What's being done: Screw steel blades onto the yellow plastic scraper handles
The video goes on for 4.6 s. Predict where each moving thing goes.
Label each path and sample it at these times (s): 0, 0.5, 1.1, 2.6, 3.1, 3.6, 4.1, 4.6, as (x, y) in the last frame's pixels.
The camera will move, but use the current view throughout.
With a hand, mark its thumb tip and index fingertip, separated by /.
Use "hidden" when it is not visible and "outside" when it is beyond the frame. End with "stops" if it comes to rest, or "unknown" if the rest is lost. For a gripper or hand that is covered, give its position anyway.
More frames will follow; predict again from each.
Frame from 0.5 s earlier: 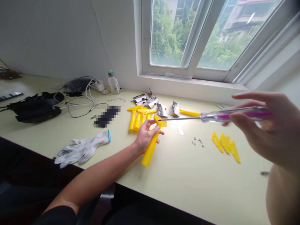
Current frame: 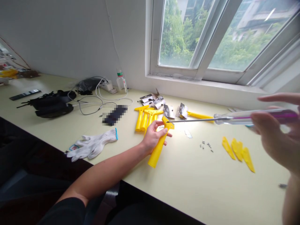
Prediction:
screwdriver with clear purple handle: hidden (229, 118) (230, 117) hidden hidden (214, 150) (191, 157) (191, 158)
yellow scraper with fitted blade: (160, 144) (160, 144) (160, 142) (161, 144) (161, 144) (144, 130) (141, 127) (149, 123)
left hand: (171, 128)/(164, 124) (172, 129)/(165, 125) (172, 129)/(164, 124) (172, 129)/(165, 124) (172, 129)/(166, 123) (155, 116)/(154, 109) (151, 127)/(153, 118) (156, 115)/(152, 109)

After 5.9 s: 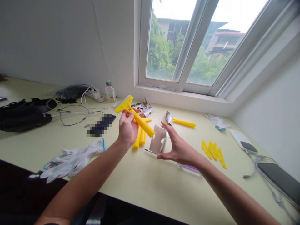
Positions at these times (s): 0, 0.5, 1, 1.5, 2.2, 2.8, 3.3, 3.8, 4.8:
yellow scraper with fitted blade: (138, 119) (149, 124) (157, 130) (163, 138) (175, 141) (173, 119) (179, 119) (182, 119) (182, 120)
printed cardboard blade sleeve: (159, 140) (160, 138) (161, 134) (161, 139) (167, 130) (163, 105) (168, 114) stops
left hand: (136, 113)/(133, 111) (150, 122)/(146, 117) (158, 131)/(157, 123) (163, 140)/(161, 121) (162, 136)/(161, 119) (165, 106)/(164, 98) (173, 110)/(172, 111) (174, 114)/(172, 112) (152, 134)/(156, 133)
right hand: (159, 156)/(161, 122) (156, 152)/(166, 120) (159, 153)/(169, 118) (167, 139)/(166, 119) (175, 132)/(179, 111) (189, 118)/(190, 109) (189, 118)/(191, 116) (192, 122)/(192, 116) (189, 145)/(187, 139)

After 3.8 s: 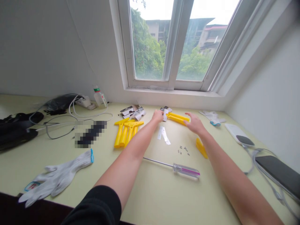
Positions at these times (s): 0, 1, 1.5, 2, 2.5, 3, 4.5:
left hand: (167, 114)/(164, 112) (140, 139)/(144, 138) (127, 132)/(129, 132) (128, 133)/(128, 128) (132, 137)/(132, 132) (132, 137)/(133, 132) (128, 134)/(130, 127)
right hand: (185, 120)/(185, 114) (181, 146)/(179, 140) (186, 143)/(183, 138) (201, 138)/(198, 135) (208, 144)/(204, 138) unknown

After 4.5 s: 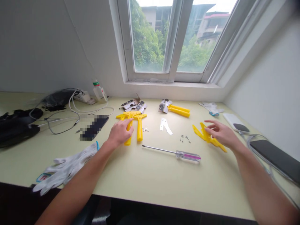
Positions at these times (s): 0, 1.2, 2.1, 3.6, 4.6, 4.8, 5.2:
yellow scraper handle: (129, 129) (135, 125) (134, 125) (143, 128) (151, 142) (151, 145) (151, 152)
steel scraper blade: (168, 128) (168, 128) (169, 129) (171, 118) (162, 122) (160, 124) (154, 126)
left hand: (132, 126)/(133, 119) (138, 127)/(141, 119) (137, 126)/(140, 118) (142, 128)/(144, 119) (158, 143)/(157, 135) (159, 141)/(158, 132) (156, 127)/(157, 131)
right hand: (205, 128)/(205, 123) (185, 124)/(184, 121) (163, 121)/(165, 118) (171, 118)/(172, 102) (163, 122)/(161, 99) (162, 124)/(159, 100) (158, 127)/(154, 103)

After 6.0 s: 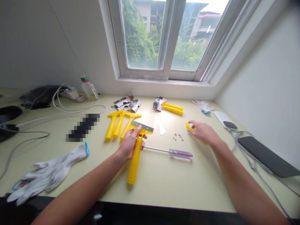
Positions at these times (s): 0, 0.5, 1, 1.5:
yellow scraper handle: (137, 153) (137, 154) (141, 158) (142, 158)
steel scraper blade: (142, 126) (144, 128) (146, 131) (149, 131)
yellow plastic clamp plate: (196, 129) (195, 127) (159, 125) (152, 124)
left hand: (143, 125)/(142, 131) (145, 126)/(143, 132) (145, 133)/(149, 136) (147, 136)/(150, 135)
right hand: (190, 128)/(189, 123) (192, 127)/(186, 117) (160, 123)/(155, 113) (154, 122)/(154, 121)

